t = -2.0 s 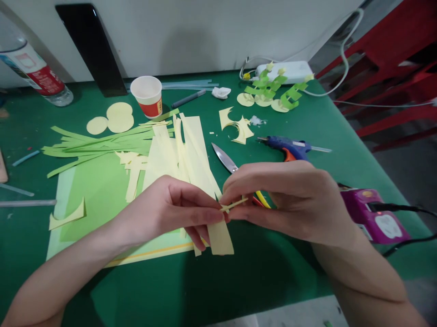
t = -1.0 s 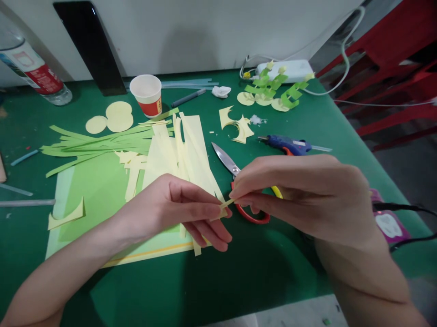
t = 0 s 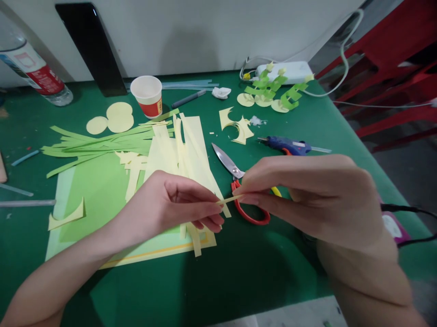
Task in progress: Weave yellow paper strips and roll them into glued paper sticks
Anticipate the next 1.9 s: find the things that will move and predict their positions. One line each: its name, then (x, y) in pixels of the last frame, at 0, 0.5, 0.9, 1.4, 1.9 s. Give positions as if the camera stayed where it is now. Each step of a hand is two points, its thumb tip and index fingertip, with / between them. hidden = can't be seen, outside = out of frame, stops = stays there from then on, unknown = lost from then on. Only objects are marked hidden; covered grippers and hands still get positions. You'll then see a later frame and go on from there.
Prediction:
thin rolled yellow paper strip: (231, 199) (231, 188) (235, 194) (231, 200) (228, 201)
left hand: (223, 208)/(226, 215) (206, 201)/(227, 198) (208, 204)/(233, 206) (210, 203)/(225, 209) (210, 201)/(227, 198)
right hand: (240, 198)/(246, 208) (248, 183)/(263, 206) (262, 183)/(283, 219) (247, 204)/(233, 216) (256, 207)/(237, 210)

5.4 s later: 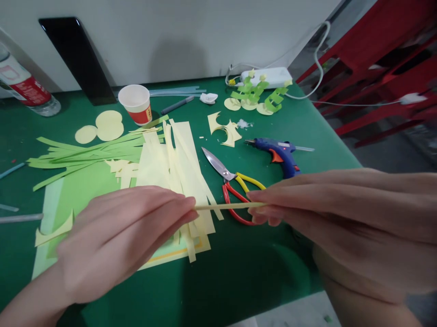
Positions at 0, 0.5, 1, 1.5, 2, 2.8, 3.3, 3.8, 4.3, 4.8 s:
thin rolled yellow paper strip: (231, 206) (234, 212) (240, 199) (246, 204) (240, 202) (243, 199) (244, 201) (230, 190) (231, 189) (238, 198)
left hand: (184, 213)/(188, 201) (191, 215)/(199, 227) (203, 216)/(207, 238) (209, 222)/(213, 237) (216, 236)/(204, 231) (206, 220)/(207, 219) (207, 204)/(200, 243) (199, 208)/(211, 206) (201, 216)/(206, 214) (205, 222)/(213, 229)

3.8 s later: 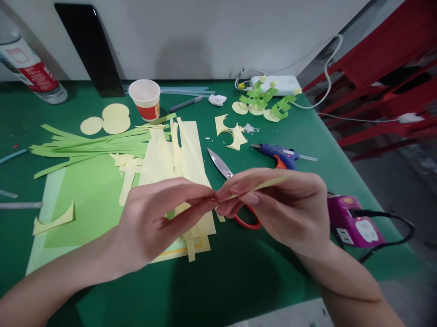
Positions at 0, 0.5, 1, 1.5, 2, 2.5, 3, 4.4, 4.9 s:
thin rolled yellow paper strip: (247, 191) (248, 190) (258, 199) (256, 203) (221, 182) (212, 186) (210, 186) (190, 182) (189, 195)
left hand: (212, 207)/(223, 206) (213, 215)/(218, 213) (218, 221)/(228, 229) (228, 232)/(233, 253) (216, 211)/(214, 215) (217, 210)/(214, 212) (223, 212)/(222, 213) (206, 191)/(215, 192) (207, 199)/(217, 205)
right hand: (242, 203)/(237, 197) (252, 197)/(251, 186) (272, 196)/(269, 187) (271, 197)/(279, 189) (229, 164)/(230, 168) (209, 167)/(208, 172) (209, 166)/(205, 176) (218, 205)/(211, 203) (225, 205)/(225, 207)

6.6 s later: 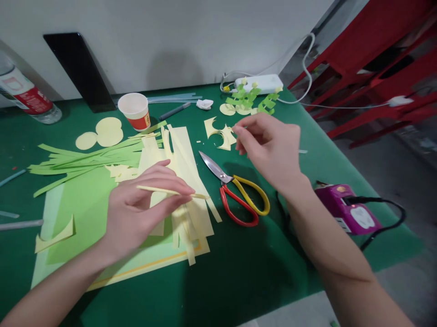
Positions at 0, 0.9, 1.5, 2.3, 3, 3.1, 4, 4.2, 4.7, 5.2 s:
thin rolled yellow paper strip: (171, 192) (176, 192) (186, 191) (190, 186) (198, 199) (203, 206) (192, 208) (181, 213) (180, 201) (182, 197)
left hand: (187, 197)/(197, 199) (192, 198)/(200, 197) (173, 190)/(179, 190) (166, 183)/(172, 184) (193, 204)/(196, 194) (193, 206)/(198, 205) (191, 214)/(202, 206) (194, 211)/(205, 213) (198, 199)/(206, 206) (199, 194)/(199, 202)
right hand: (233, 132)/(231, 140) (199, 202)/(189, 214) (216, 202)/(214, 218) (216, 198)/(222, 220) (215, 202)/(223, 226) (212, 209)/(224, 232) (210, 204)/(209, 207) (204, 206)/(200, 209) (202, 197)/(201, 203) (197, 185)/(201, 193)

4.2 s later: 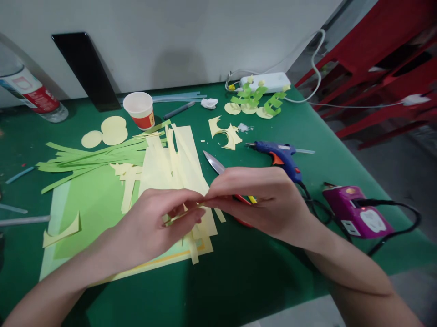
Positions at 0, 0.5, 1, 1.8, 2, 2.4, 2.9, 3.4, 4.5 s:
thin rolled yellow paper strip: (187, 212) (186, 200) (187, 195) (186, 189) (184, 186) (187, 182) (186, 179) (181, 175) (192, 184)
blue hot glue gun: (277, 151) (277, 151) (277, 151) (277, 151) (278, 149) (278, 148) (279, 148) hidden (247, 167)
left hand: (200, 209)/(210, 212) (204, 198)/(212, 205) (204, 193)/(204, 201) (200, 187)/(201, 194) (200, 185)/(200, 191) (196, 180)/(198, 184) (190, 178)/(195, 180) (186, 175)/(191, 172) (195, 186)/(201, 186)
right hand: (210, 205)/(206, 208) (208, 195)/(207, 201) (203, 184)/(206, 192) (202, 184)/(204, 187) (232, 148)/(235, 163) (278, 163)/(285, 163) (280, 157)/(286, 151) unknown

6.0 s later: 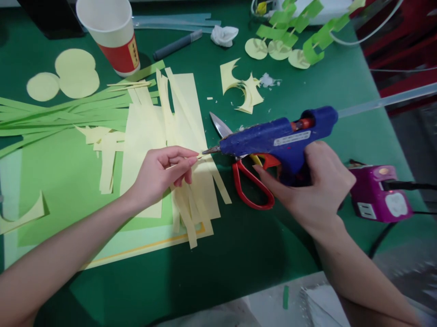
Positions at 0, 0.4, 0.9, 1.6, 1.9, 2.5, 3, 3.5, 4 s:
blue hot glue gun: (281, 140) (282, 139) (280, 139) (280, 136) (283, 136) (282, 135) (301, 122) (303, 121) hidden
left hand: (197, 161)/(204, 162) (198, 162)/(203, 162) (199, 163)/(204, 162) (199, 162)/(204, 162) (199, 162)/(204, 160) (200, 162)/(205, 160) (198, 161)/(203, 158) (199, 169)/(213, 167) unknown
right hand: (258, 164)/(287, 174) (257, 165)/(295, 178) (255, 166)/(302, 180) (259, 166)/(309, 180) (256, 166)/(308, 179) (259, 165)/(304, 173) (274, 154)/(326, 160) (286, 132)/(317, 131) unknown

